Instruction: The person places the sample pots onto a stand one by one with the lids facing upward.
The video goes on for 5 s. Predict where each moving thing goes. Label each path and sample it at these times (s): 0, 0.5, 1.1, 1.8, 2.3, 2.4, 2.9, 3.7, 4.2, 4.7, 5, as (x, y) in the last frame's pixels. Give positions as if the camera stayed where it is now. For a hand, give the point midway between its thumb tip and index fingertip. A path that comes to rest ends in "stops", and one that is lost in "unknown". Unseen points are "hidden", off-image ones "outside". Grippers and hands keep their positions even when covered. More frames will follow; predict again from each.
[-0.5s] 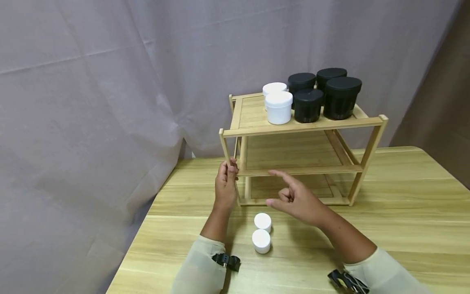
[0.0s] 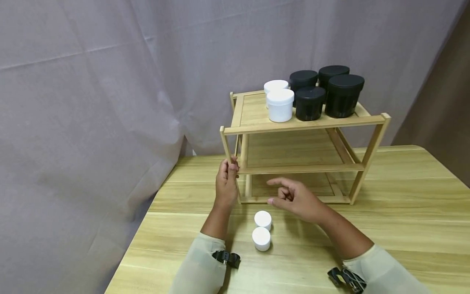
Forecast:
right hand: (274, 192) (271, 205) (270, 217) (269, 218) (268, 221) (268, 221) (269, 222) (270, 222) (273, 218) (275, 216) (276, 212)

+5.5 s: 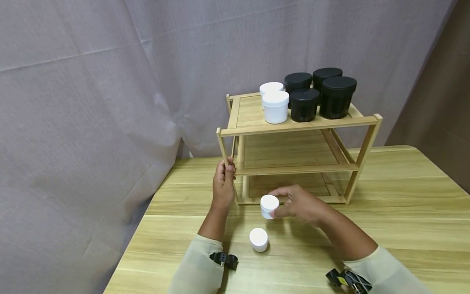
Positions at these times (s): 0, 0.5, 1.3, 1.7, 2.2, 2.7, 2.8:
small white lidded pot: (269, 207) (271, 205) (269, 191) (269, 182) (263, 162) (258, 145) (257, 140)
right hand: (276, 206) (278, 203) (273, 192) (275, 182) (269, 162) (264, 146) (263, 140)

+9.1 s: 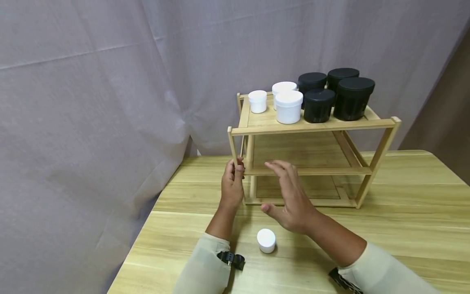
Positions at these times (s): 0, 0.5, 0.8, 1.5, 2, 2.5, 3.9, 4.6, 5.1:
small white lidded pot: (267, 241) (267, 241) (267, 241) (267, 241) (267, 241) (267, 241) (266, 238) (269, 234) (276, 225)
right hand: (272, 182) (272, 193) (272, 198) (271, 225) (273, 233) (273, 238) (271, 240) (274, 238) (280, 227)

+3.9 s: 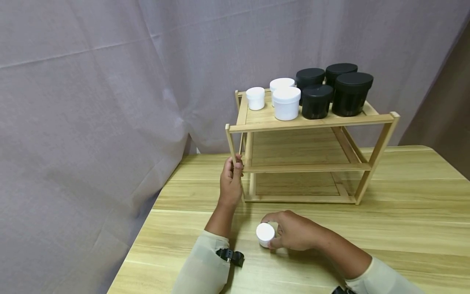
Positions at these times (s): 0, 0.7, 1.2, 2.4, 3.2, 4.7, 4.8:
small white lidded pot: (265, 235) (268, 231) (274, 222) (277, 212) (281, 196) (269, 159) (268, 154)
right hand: (270, 237) (273, 235) (279, 225) (280, 211) (284, 197) (276, 159) (275, 155)

